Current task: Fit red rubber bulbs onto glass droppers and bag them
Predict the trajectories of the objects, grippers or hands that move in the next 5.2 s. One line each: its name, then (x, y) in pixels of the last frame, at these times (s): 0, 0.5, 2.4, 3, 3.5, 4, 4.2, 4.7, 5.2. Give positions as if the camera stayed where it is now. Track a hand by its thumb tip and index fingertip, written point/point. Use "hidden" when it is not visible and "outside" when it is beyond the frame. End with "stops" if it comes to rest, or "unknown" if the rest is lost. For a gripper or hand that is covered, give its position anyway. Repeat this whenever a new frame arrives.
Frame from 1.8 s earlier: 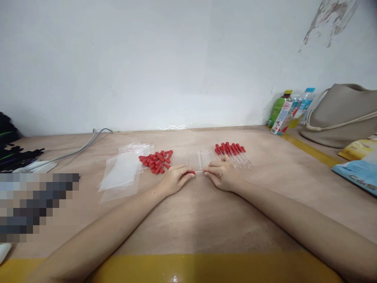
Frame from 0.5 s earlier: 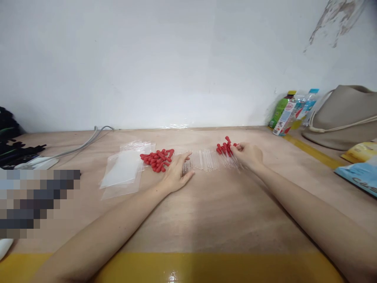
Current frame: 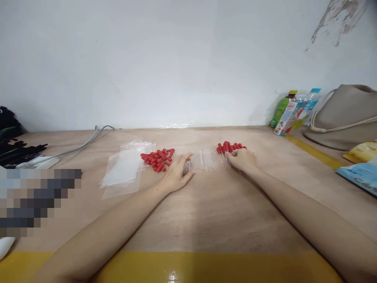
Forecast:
red rubber bulb: hidden hidden hidden (187, 167) (190, 168) (189, 169) (191, 172) (189, 177) (203, 154)
clear glass dropper tube: hidden hidden (199, 171) (200, 166) (201, 167) (198, 170) (199, 172) (199, 176) (214, 158)
right hand: (227, 152)/(233, 162) (221, 156)/(224, 162) (206, 172)/(205, 173) (208, 169)/(202, 166) (205, 173)/(199, 168) (204, 173)/(199, 171) (206, 173)/(199, 173) (202, 175)/(197, 176) (215, 159)/(212, 160)

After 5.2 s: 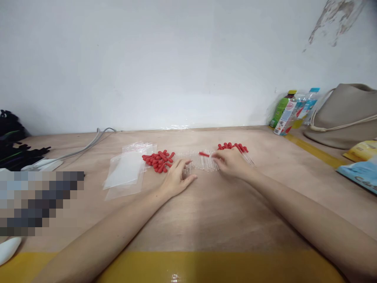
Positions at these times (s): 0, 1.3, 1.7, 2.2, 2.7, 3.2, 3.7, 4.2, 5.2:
red rubber bulb: hidden hidden hidden hidden hidden (172, 161) (189, 166) (189, 168) (190, 177)
clear glass dropper tube: hidden hidden hidden hidden (202, 165) (203, 179) (202, 171) (200, 169) (201, 176)
left hand: (195, 176)/(194, 165) (194, 175)/(194, 174) (194, 176)/(194, 175) (194, 176)/(195, 175) (179, 166)/(175, 165) (173, 163)/(174, 165) (189, 169)/(189, 168) (192, 171)/(192, 167) (196, 179)/(195, 178)
right hand: (216, 159)/(213, 160) (226, 160)/(228, 164) (220, 158)/(222, 161) (221, 159)/(222, 164) (213, 168)/(215, 170) (204, 182)/(207, 174) (207, 172)/(206, 173) (205, 172)/(203, 173) (204, 176)/(202, 178)

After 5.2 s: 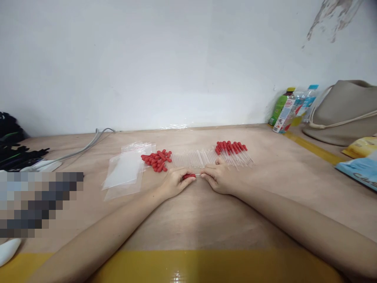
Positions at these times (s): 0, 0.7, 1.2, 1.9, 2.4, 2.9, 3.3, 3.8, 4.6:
red rubber bulb: (189, 176) (189, 172) (230, 141) hidden hidden hidden hidden hidden hidden
clear glass dropper tube: (200, 175) (199, 171) (236, 152) hidden hidden hidden hidden hidden hidden
red rubber bulb: hidden hidden hidden hidden hidden hidden (185, 161) (191, 175) (190, 173)
clear glass dropper tube: hidden hidden hidden hidden hidden (195, 180) (195, 181) (201, 169) (201, 174)
left hand: (194, 178)/(194, 177) (192, 174)/(192, 167) (190, 173)/(192, 164) (189, 173)/(190, 168) (174, 159)/(172, 160) (170, 160)/(172, 161) (181, 164)/(185, 162) (193, 180)/(190, 177) (192, 175)/(194, 175)
right hand: (202, 175)/(201, 176) (202, 171)/(198, 173) (236, 148)/(235, 149) (219, 155)/(221, 160) (221, 154)/(224, 156) (205, 179)/(208, 177) (201, 181)/(202, 181) (211, 171)/(205, 170) (207, 175)/(205, 176)

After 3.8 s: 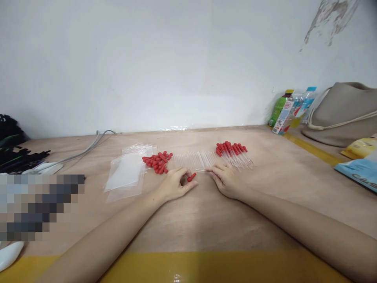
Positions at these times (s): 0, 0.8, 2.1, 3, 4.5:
clear glass dropper tube: (202, 171) (202, 176) (201, 178) hidden hidden
left hand: (194, 182)/(191, 179) (193, 176)/(195, 177) (196, 180)/(198, 178) (195, 180)/(198, 174) (164, 170)/(167, 168)
right hand: (212, 173)/(206, 171) (208, 176)/(206, 178) (204, 177)/(205, 182) (219, 151)/(223, 159) (222, 166)/(223, 168)

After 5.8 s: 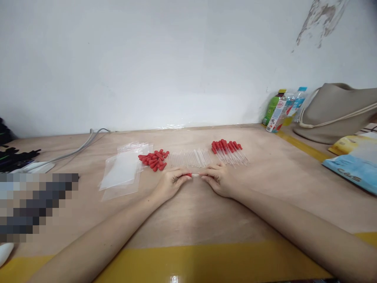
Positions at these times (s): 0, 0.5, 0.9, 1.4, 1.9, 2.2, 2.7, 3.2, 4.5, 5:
red rubber bulb: (187, 175) (187, 179) (187, 182) (212, 144) (234, 145) hidden hidden hidden hidden hidden
clear glass dropper tube: (198, 175) (198, 178) (198, 181) (221, 155) (239, 155) hidden hidden hidden hidden hidden
red rubber bulb: hidden hidden hidden hidden hidden hidden hidden (175, 169) (186, 171) (187, 181)
clear glass dropper tube: hidden hidden hidden hidden hidden hidden hidden (213, 162) (197, 174) (198, 180)
left hand: (190, 177)/(193, 175) (193, 181)/(193, 181) (194, 183)/(194, 184) (190, 179)/(191, 173) (190, 179)/(191, 178) (189, 179)/(190, 178) (165, 166)/(162, 164) (172, 171)/(175, 167) (189, 174)/(191, 176) (193, 183)/(195, 182)
right hand: (204, 176)/(199, 176) (202, 178)/(200, 180) (200, 180)/(202, 185) (223, 153)/(219, 153) (233, 149)/(233, 151) (220, 153)/(221, 157) (215, 161)/(216, 165) (215, 164)/(217, 165) (201, 178)/(201, 178) (203, 178)/(203, 181)

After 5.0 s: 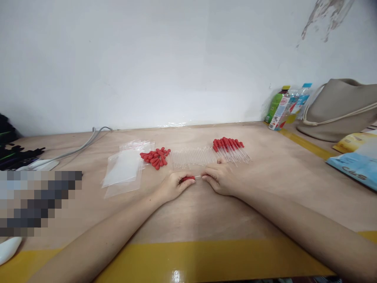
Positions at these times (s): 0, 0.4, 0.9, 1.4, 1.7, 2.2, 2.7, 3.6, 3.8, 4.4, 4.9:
red rubber bulb: (188, 178) (189, 180) (190, 171) (243, 143) (241, 145) hidden hidden hidden hidden hidden hidden
clear glass dropper tube: (199, 178) (199, 179) (200, 172) (246, 153) (246, 155) hidden hidden hidden hidden hidden hidden
red rubber bulb: hidden hidden hidden hidden hidden hidden (162, 162) (191, 178) (190, 181) (183, 169) (186, 171)
clear glass dropper tube: hidden hidden hidden hidden hidden hidden hidden (219, 156) (204, 163) (200, 176) (198, 171)
left hand: (194, 180)/(196, 180) (194, 181)/(197, 180) (191, 178)/(193, 167) (188, 177)/(189, 168) (188, 178)/(189, 170) (183, 172)/(182, 169) (166, 163)/(163, 161) (185, 180)/(188, 178) (194, 182)/(194, 177) (185, 171)/(187, 169) (188, 174)/(192, 172)
right hand: (204, 175)/(204, 179) (200, 177)/(203, 183) (203, 171)/(201, 174) (242, 146)/(240, 144) (239, 148)/(237, 148) (218, 156)/(220, 158) (221, 157)/(223, 162) (224, 159)/(225, 164) (217, 163)/(219, 167) (205, 175)/(207, 176) (203, 172)/(203, 175)

